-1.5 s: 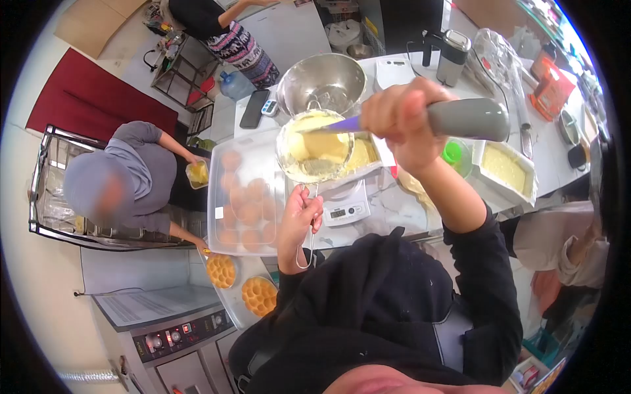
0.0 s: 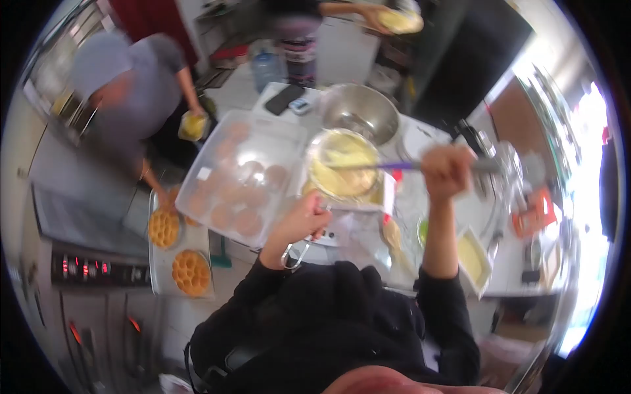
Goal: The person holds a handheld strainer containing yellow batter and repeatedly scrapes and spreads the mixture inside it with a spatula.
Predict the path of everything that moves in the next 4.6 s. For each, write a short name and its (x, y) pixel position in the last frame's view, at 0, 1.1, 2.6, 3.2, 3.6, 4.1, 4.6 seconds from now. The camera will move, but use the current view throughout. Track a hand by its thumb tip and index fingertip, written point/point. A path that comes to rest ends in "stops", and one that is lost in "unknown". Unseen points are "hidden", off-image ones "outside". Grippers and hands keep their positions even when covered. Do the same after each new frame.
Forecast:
metal mesh strainer with wire handle: (344, 166) (349, 156) (344, 160) (329, 191) (371, 168) (344, 186) (348, 174)
purple spatula with gray handle: (419, 165) (448, 178) (427, 176) (478, 181) (437, 217) (438, 184) (449, 203)
left hand: (331, 216)/(330, 202) (331, 203)/(323, 194) (335, 210)/(328, 202) (336, 210)/(328, 199) (333, 217)/(328, 208) stops
right hand: (466, 159)/(454, 170) (466, 161)/(459, 183) (416, 147)/(412, 172) (466, 179)/(458, 187) (426, 227)/(429, 214) (425, 168)/(421, 168) (455, 170)/(439, 190)

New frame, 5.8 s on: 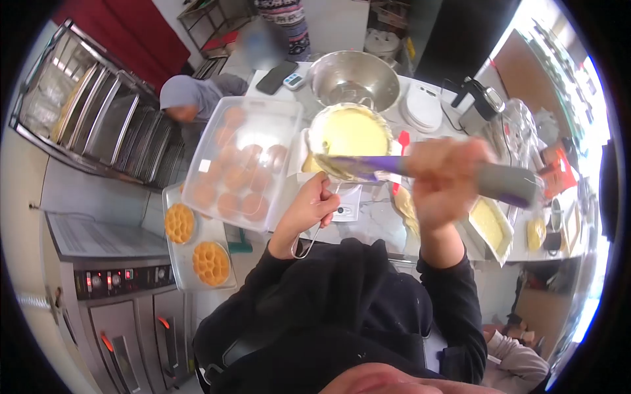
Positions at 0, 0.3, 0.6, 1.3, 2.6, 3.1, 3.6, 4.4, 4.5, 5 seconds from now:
metal mesh strainer with wire handle: (349, 142) (350, 141) (352, 144) (348, 147) (348, 138) (338, 142) (320, 149) (327, 140) stops
purple spatula with gray handle: (419, 169) (421, 161) (429, 175) (454, 151) (438, 175) (447, 145) (439, 146) (423, 171) (407, 146) (385, 143)
left hand: (339, 198)/(340, 182) (340, 197)/(333, 188) (339, 198)/(331, 191) (334, 200)/(328, 189) (329, 187)/(325, 175) (323, 188)/(318, 174) (308, 200)/(303, 187) (313, 198)/(309, 182) (310, 198)/(307, 183) (318, 196)/(318, 181)
right hand: (476, 147)/(452, 177) (464, 135)/(446, 164) (462, 150)/(449, 172) (500, 131)/(479, 158) (440, 167)/(434, 181) (416, 121)/(420, 138) (407, 127)/(409, 147) (423, 148)/(412, 172) (411, 117)/(406, 145) (451, 133)/(437, 146)

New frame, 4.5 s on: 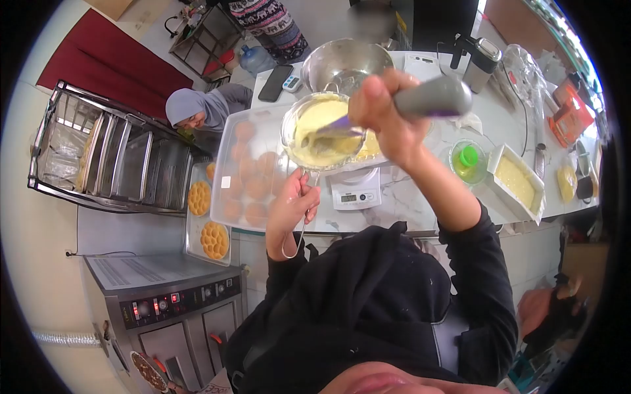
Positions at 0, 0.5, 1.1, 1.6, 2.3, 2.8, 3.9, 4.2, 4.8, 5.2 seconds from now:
metal mesh strainer with wire handle: (322, 132) (320, 131) (331, 130) (342, 133) (346, 134) (348, 132) (331, 144) (323, 143) (333, 126) (340, 124)
purple spatula with gray handle: (375, 113) (358, 117) (375, 100) (428, 89) (465, 85) (436, 67) (407, 66) (411, 46) (407, 86) (398, 109)
left hand: (319, 189)/(314, 175) (326, 185)/(325, 171) (332, 184)/(326, 170) (340, 183)/(333, 175) (333, 183)/(329, 172) (335, 186)/(333, 171) (335, 180)/(327, 170) (325, 184)/(320, 169) (327, 183)/(320, 176) (339, 181)/(332, 174)
right hand: (364, 83)/(377, 113) (413, 86)/(409, 105) (388, 61)/(390, 94) (399, 38)/(405, 87) (451, 36)/(445, 41) (431, 24)/(427, 49) (377, 50)/(373, 66) (384, 23)/(385, 58) (396, 39)/(407, 78) (408, 61)/(409, 99)

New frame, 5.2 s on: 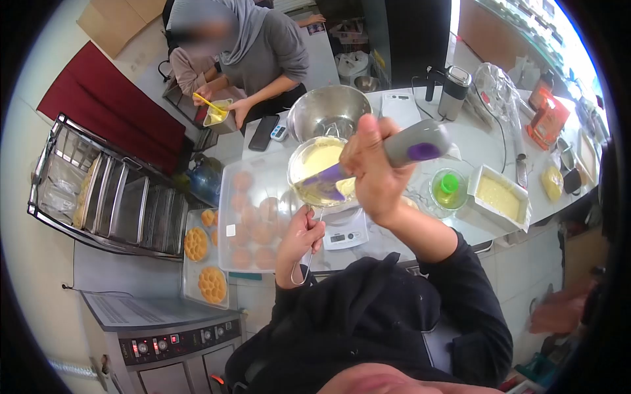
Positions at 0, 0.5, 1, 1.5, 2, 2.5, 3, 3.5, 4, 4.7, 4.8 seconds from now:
metal mesh strainer with wire handle: (322, 172) (322, 175) (323, 176) (326, 177) (345, 181) (331, 173) (332, 172) (329, 173) (327, 176) (327, 182) (322, 180)
purple spatula with gray handle: (360, 163) (364, 162) (371, 225) (370, 221) (323, 249) (303, 254) (305, 258) (313, 223) (309, 245) (313, 242) (345, 206)
left hand: (324, 223)/(318, 217) (323, 224)/(316, 218) (321, 230)/(310, 226) (318, 230)/(311, 224) (297, 206)/(294, 199) (311, 219)/(307, 211) (318, 218)/(314, 209) (321, 217)/(318, 207) (310, 225)/(308, 214) (301, 219)/(312, 212) (303, 206)/(317, 214)
right hand: (365, 122)/(369, 152) (362, 133)/(369, 156) (360, 215)/(371, 224) (345, 230)/(353, 222) (307, 286)/(295, 269) outside outside outside (426, 154)/(352, 130) (321, 250)/(303, 240) (332, 209)/(333, 199)

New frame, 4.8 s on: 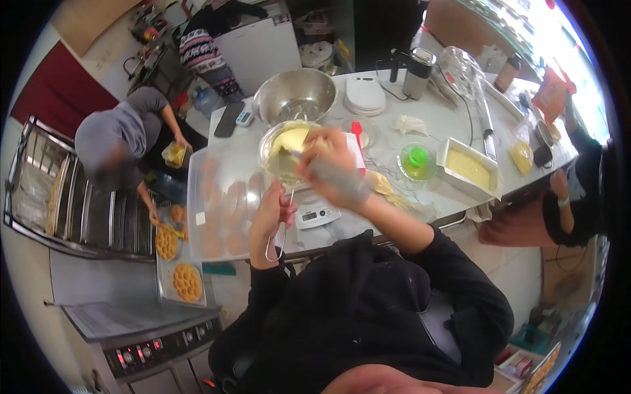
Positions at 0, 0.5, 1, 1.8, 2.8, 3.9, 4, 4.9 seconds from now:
metal mesh strainer with wire handle: (291, 152) (303, 146) (311, 148) (309, 140) (312, 137) (301, 157) (309, 147) (308, 149)
purple spatula with gray handle: (317, 167) (374, 110) (364, 117) (387, 115) (359, 147) (332, 129) (350, 139) (337, 148)
left hand: (273, 178)/(288, 187) (305, 189)/(294, 191) (311, 195)/(301, 194) (308, 187)/(294, 187) (309, 186)/(299, 184) (305, 199)/(291, 199) stops
right hand: (304, 171)/(304, 160) (379, 76)/(371, 104) (358, 102)/(360, 121) (444, 97)/(425, 115) (342, 153)/(349, 159) (301, 118)/(322, 138) (309, 122)/(326, 143) (308, 149)/(329, 158)

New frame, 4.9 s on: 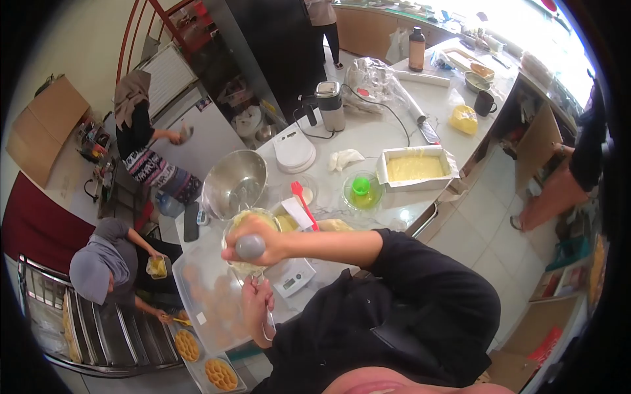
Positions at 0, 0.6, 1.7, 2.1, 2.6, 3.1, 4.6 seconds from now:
metal mesh strainer with wire handle: (251, 236) (245, 244) (249, 237) (248, 237) (245, 226) (244, 238) (237, 254)
purple spatula with gray handle: (249, 246) (262, 218) (270, 205) (256, 227) (249, 230) (251, 212) (211, 212)
left hand: (266, 279)/(257, 284) (265, 286)/(258, 286) (267, 277)/(258, 280) (269, 274)/(260, 275) (272, 273)/(263, 271) (265, 274)/(257, 278) (252, 280)/(243, 283)
right hand: (226, 259)/(248, 255) (264, 204)/(274, 216) (272, 193)/(276, 210) (234, 230)/(255, 235) (211, 229)/(230, 238) (239, 198)/(255, 214) (192, 227)/(201, 225)

